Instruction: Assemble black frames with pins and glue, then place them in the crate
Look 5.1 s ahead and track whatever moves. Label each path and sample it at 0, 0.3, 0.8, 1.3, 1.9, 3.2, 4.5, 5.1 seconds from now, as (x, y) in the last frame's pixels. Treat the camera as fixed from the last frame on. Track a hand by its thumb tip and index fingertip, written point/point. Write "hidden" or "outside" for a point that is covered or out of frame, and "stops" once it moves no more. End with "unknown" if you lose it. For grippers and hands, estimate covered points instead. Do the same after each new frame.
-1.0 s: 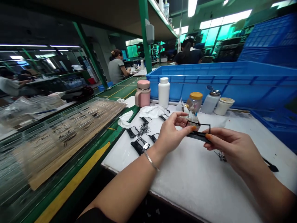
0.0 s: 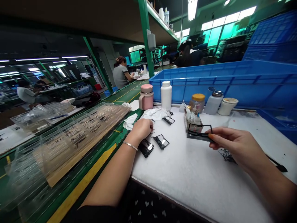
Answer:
black plastic frame: (200, 132) (200, 132) (197, 133) (187, 126) (187, 124) (189, 126) stops
left hand: (149, 131)/(152, 131) (148, 128)/(152, 127) (184, 122)/(182, 122) (182, 123)/(180, 124) (182, 124)/(180, 124) (186, 125)/(183, 126) stops
right hand: (208, 136)/(206, 133) (208, 135)/(205, 133) (205, 134)/(202, 135) (194, 125)/(194, 115) (194, 126)/(190, 124) (189, 128)/(189, 130) (189, 128)/(189, 131) (186, 131)/(186, 132)

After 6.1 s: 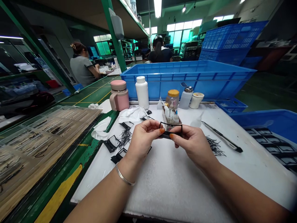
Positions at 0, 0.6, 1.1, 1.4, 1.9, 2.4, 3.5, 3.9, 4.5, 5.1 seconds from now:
black plastic frame: (170, 131) (168, 127) (167, 132) (169, 132) (169, 133) (170, 132) (171, 132) (172, 137) (170, 129) (174, 127)
left hand: (166, 129)/(163, 127) (164, 126)/(160, 124) (170, 134)/(166, 124) (169, 133)/(167, 125) (170, 135)/(166, 127) (173, 134)/(167, 121) (168, 130)/(169, 126) (170, 133)/(167, 124) (166, 129)/(161, 119) (167, 129)/(160, 112)
right hand: (170, 135)/(169, 135) (172, 131)/(173, 140) (173, 132)/(179, 146) (174, 133)/(180, 147) (174, 136)/(180, 148) (175, 132)/(179, 143) (178, 128)/(175, 134) (177, 131)/(181, 140) (180, 123)/(179, 123) (178, 131)/(181, 141)

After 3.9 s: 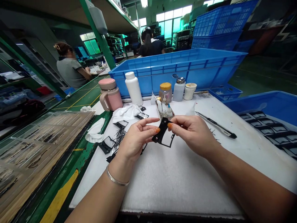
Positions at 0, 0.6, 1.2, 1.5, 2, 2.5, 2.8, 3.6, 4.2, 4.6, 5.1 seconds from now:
black plastic frame: (164, 132) (161, 123) (165, 121) (161, 126) (162, 125) (163, 126) (161, 124) (164, 128) (163, 127) (166, 129) (170, 132)
left hand: (161, 128)/(159, 119) (157, 124)/(152, 114) (157, 124)/(149, 108) (159, 127)/(159, 119) (163, 127)/(161, 123) (163, 128)/(162, 123) (161, 127)/(158, 122) (163, 130)/(160, 123) (163, 129)/(160, 123) (165, 130)/(161, 120) (169, 136)/(169, 133)
right hand: (169, 125)/(173, 134) (169, 117)/(170, 117) (169, 125)/(173, 134) (167, 131)/(166, 138) (163, 132)/(165, 134) (163, 132)/(168, 135) (162, 128)/(167, 134) (166, 122)/(171, 138) (171, 115)/(174, 130) (171, 116)/(174, 131) (170, 118)/(173, 133)

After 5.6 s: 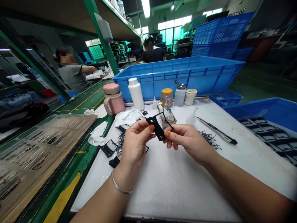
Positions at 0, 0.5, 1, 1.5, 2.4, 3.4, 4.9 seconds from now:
black plastic frame: (159, 126) (166, 130) (166, 131) (166, 131) (160, 123) (162, 124) (163, 125)
translucent glue bottle: (191, 118) (191, 118) (191, 118) (191, 118) (195, 112) (192, 128) (193, 129)
left hand: (155, 124)/(151, 124) (166, 135)/(165, 134) (166, 135)/(166, 136) (166, 135)/(166, 137) (159, 129)/(161, 129) (161, 130)/(163, 132) (163, 131)/(164, 133)
right hand: (165, 131)/(164, 138) (171, 129)/(177, 141) (172, 130)/(179, 142) (171, 130)/(180, 141) (191, 112)/(189, 110) (184, 132)/(186, 121) (183, 133)/(186, 122)

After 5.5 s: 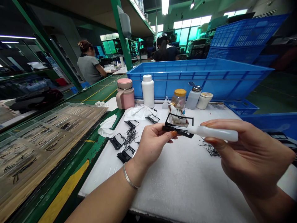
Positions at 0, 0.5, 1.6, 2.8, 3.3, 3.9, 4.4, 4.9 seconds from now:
black plastic frame: (179, 126) (179, 126) (175, 123) (175, 123) (164, 115) (164, 115) (158, 112) (164, 116)
translucent glue bottle: (215, 133) (215, 133) (227, 132) (231, 131) (224, 123) (207, 121) hidden hidden
left hand: (178, 132)/(179, 133) (178, 132)/(179, 134) (175, 129)/(175, 130) (174, 128)/(175, 129) (165, 121)/(164, 120) (165, 121)/(166, 121) (160, 118)/(161, 117) (164, 122)/(166, 122)
right hand: (203, 136)/(210, 126) (202, 137)/(210, 127) (214, 134)/(220, 123) (218, 133)/(224, 126) (224, 122)/(219, 119) (202, 122)/(203, 120) (176, 112)/(176, 109) (235, 92)/(229, 100)

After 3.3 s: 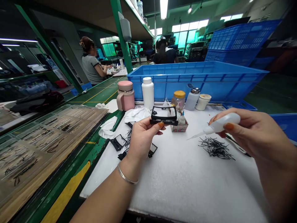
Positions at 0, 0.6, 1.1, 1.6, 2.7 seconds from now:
black plastic frame: (164, 116) (164, 117) (158, 114) (164, 117) (171, 122)
translucent glue bottle: (222, 123) (206, 122) hidden hidden hidden
thin metal rod: hidden hidden hidden (210, 112) (190, 118)
left hand: (165, 122)/(165, 122) (165, 122)/(166, 122) (160, 119)/(161, 118) (164, 123)/(166, 123) (171, 128)/(172, 129)
right hand: (222, 122)/(217, 120) (201, 123)/(202, 121) (176, 113)/(175, 111) (231, 94)/(225, 101) (210, 108)/(205, 110)

